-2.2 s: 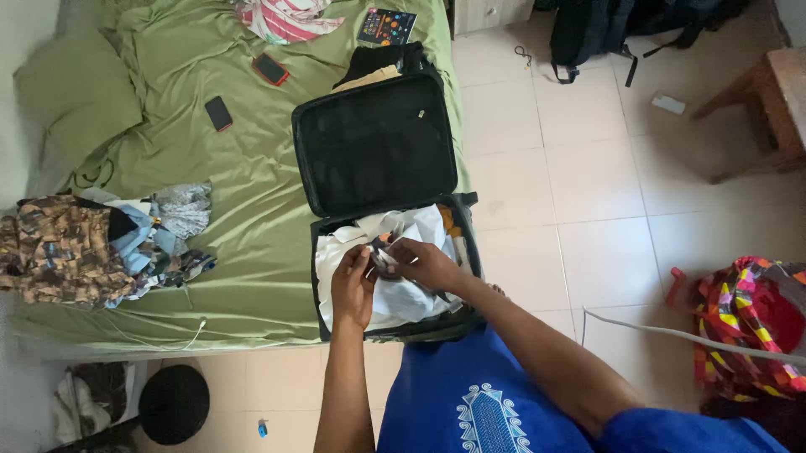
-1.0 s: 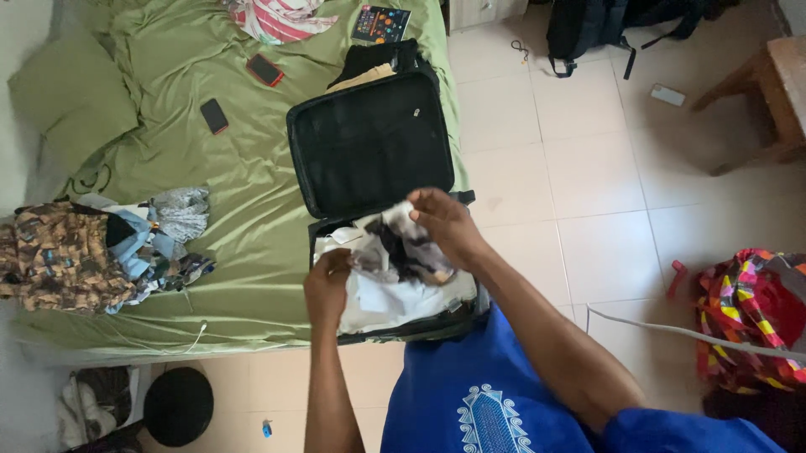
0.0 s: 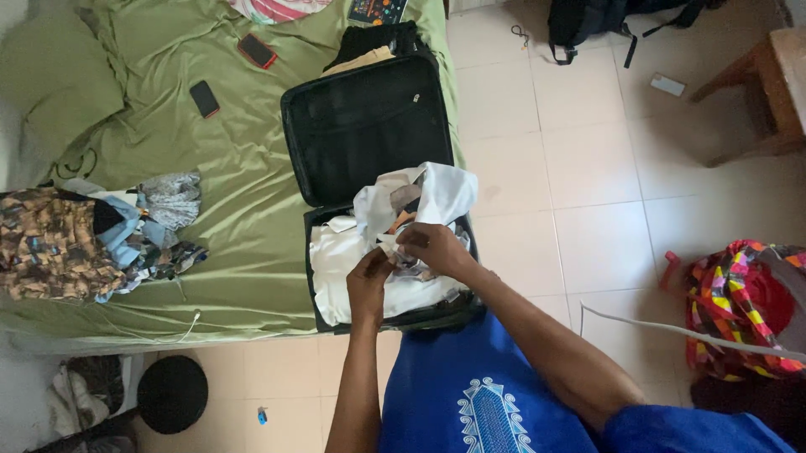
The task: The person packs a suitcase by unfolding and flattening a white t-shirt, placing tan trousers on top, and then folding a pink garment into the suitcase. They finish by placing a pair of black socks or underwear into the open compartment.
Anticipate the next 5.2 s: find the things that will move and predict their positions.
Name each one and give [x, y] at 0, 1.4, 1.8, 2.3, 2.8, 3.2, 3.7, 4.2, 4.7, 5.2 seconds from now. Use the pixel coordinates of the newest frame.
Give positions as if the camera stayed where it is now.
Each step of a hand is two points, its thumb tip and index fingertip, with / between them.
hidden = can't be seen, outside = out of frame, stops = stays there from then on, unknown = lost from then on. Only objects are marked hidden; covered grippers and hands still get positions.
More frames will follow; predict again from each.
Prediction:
left hand: [392, 263]/[387, 249] [388, 264]/[381, 249] [388, 263]/[379, 251] [390, 267]/[383, 251] [391, 268]/[384, 254] [395, 268]/[388, 256] [397, 271]/[388, 261] [383, 263]/[377, 251] [368, 243]/[360, 227] [398, 256]/[389, 250]
right hand: [406, 249]/[402, 241] [396, 259]/[393, 252] [395, 266]/[394, 257] [399, 262]/[397, 257] [392, 267]/[398, 254] [399, 263]/[400, 253] [397, 262]/[400, 254] [392, 265]/[394, 256] [392, 253]/[395, 243] [399, 255]/[392, 232]

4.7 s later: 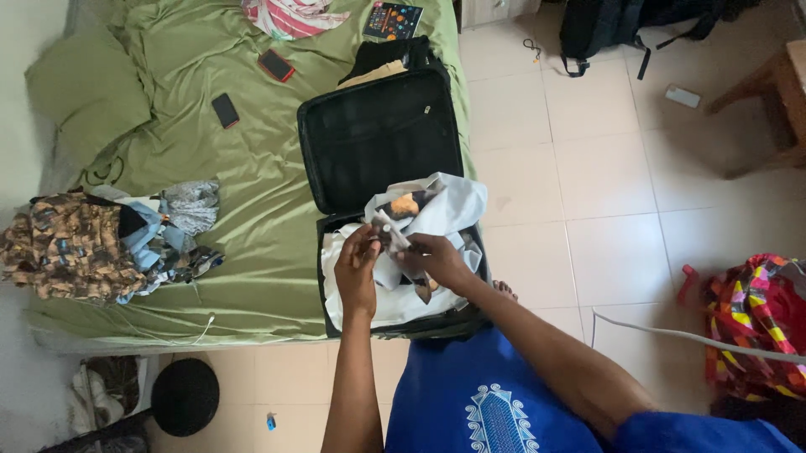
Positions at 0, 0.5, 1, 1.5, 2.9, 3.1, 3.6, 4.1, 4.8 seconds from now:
left hand: [377, 247]/[369, 231] [407, 260]/[398, 254] [393, 258]/[393, 251] [398, 260]/[397, 254] [398, 263]/[396, 249] [400, 263]/[396, 249] [404, 261]/[399, 249] [403, 260]/[400, 250] [392, 259]/[394, 257]
right hand: [401, 256]/[404, 248] [407, 259]/[402, 236] [408, 255]/[405, 233] [409, 255]/[404, 230] [410, 255]/[409, 241] [409, 255]/[407, 242] [408, 254]/[407, 242] [410, 252]/[411, 243] [402, 264]/[401, 249]

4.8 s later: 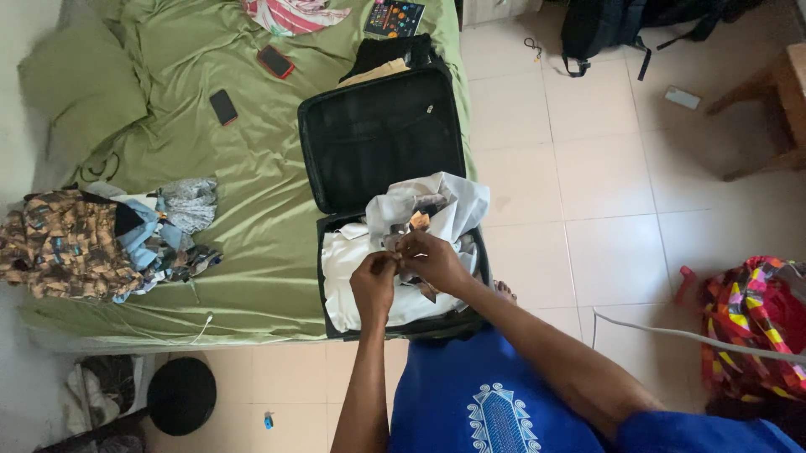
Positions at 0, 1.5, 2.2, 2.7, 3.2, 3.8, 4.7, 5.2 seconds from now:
white shirt with grey and orange print: [424, 218] [431, 211] [415, 213] [408, 209] [406, 223] [399, 224] [386, 221] [400, 210]
left hand: [393, 259]/[395, 257] [393, 262]/[398, 261] [392, 258]/[399, 259] [377, 256]/[381, 255] [385, 269]/[386, 265] [396, 298]/[400, 292] [334, 259]/[308, 227] [286, 246]/[288, 236]
right hand: [403, 264]/[402, 249] [412, 261]/[400, 247] [402, 252]/[397, 241] [392, 252]/[388, 236] [394, 261]/[392, 248] [429, 252]/[424, 255] [447, 215]/[432, 195] [497, 159]/[491, 142]

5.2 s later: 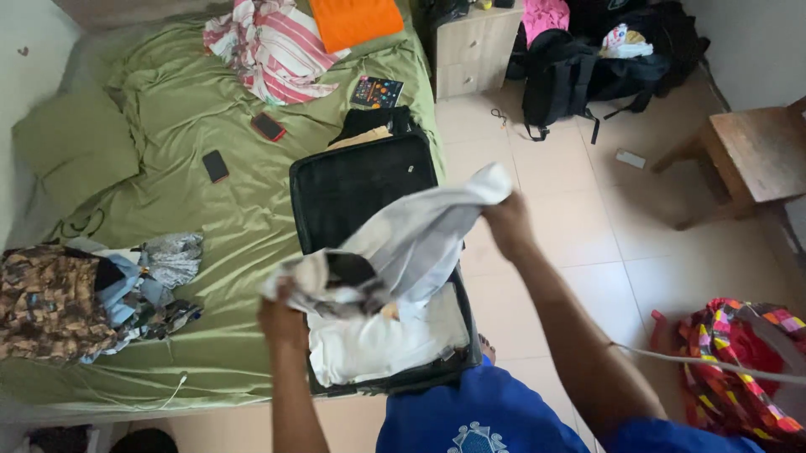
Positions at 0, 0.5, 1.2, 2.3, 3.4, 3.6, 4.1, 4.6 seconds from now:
white shirt with grey and orange print: [393, 249] [376, 226] [377, 252] [379, 281] [351, 268] [348, 266] [377, 281] [388, 279]
left hand: [281, 284]/[282, 276] [132, 321]/[116, 319] [121, 344]/[103, 347] [309, 299]/[302, 291] [253, 284]/[247, 279] [251, 278]/[242, 275] [350, 252]/[345, 248] [376, 258]/[362, 247]
right hand: [481, 204]/[476, 189] [617, 109]/[615, 102] [598, 182]/[596, 170] [360, 354]/[368, 301] [413, 191]/[405, 172] [410, 195]/[393, 180] [385, 229]/[370, 220] [397, 245]/[360, 213]

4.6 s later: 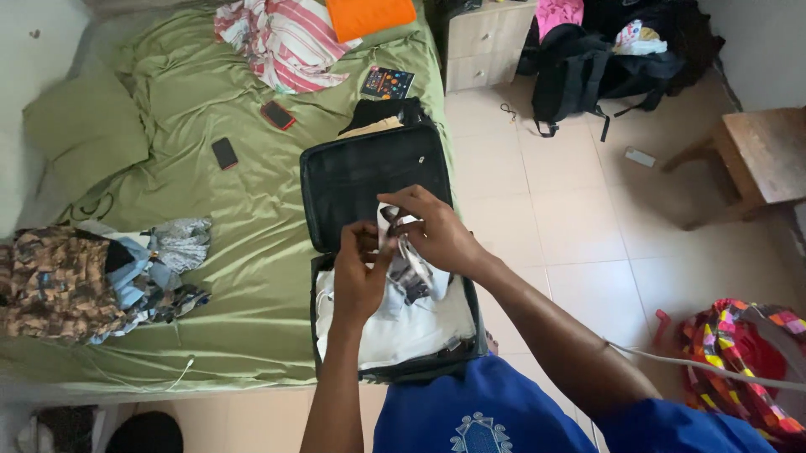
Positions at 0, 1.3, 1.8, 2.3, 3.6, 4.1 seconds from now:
white shirt with grey and orange print: [405, 262] [376, 269] [379, 273] [370, 259] [354, 246] [357, 250]
left hand: [393, 241]/[379, 230] [344, 244]/[347, 230] [356, 243]/[350, 228] [310, 227]/[314, 208] [234, 234]/[239, 220] [260, 224]/[261, 209]
right hand: [415, 227]/[379, 195] [378, 265]/[371, 216] [372, 229]/[373, 225] [377, 259]/[376, 227] [442, 198]/[440, 184] [408, 241]/[416, 219]

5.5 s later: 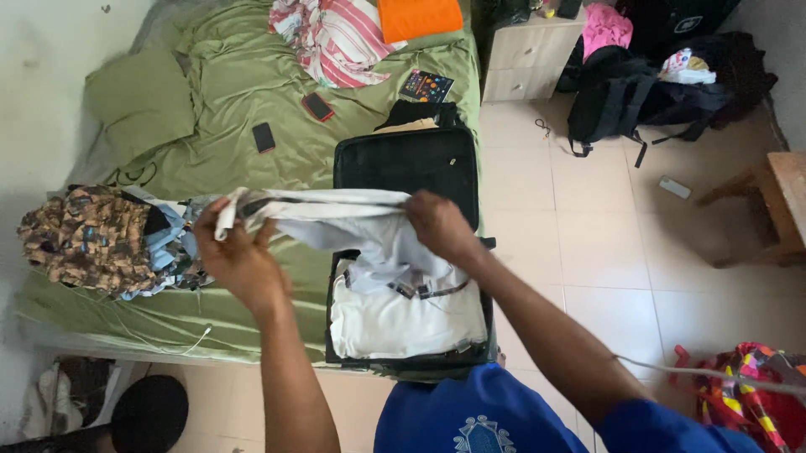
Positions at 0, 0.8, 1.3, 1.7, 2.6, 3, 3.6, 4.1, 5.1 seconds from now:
white shirt with grey and orange print: [359, 229] [334, 241] [330, 240] [331, 236] [346, 249] [349, 241] [351, 244] [362, 246] [357, 242]
left hand: [235, 217]/[219, 201] [136, 224]/[114, 207] [151, 233]/[137, 215] [145, 233]/[136, 217] [198, 222]/[184, 210] [216, 212]/[203, 201] [256, 208]/[248, 194] [271, 210]/[268, 197] [218, 227]/[205, 216]
right hand: [408, 213]/[402, 206] [430, 202]/[421, 188] [425, 240]/[428, 214] [445, 222]/[437, 212] [444, 235]/[441, 225] [459, 218]/[459, 211] [410, 270]/[411, 259] [415, 301]/[403, 296] [443, 216]/[439, 208]

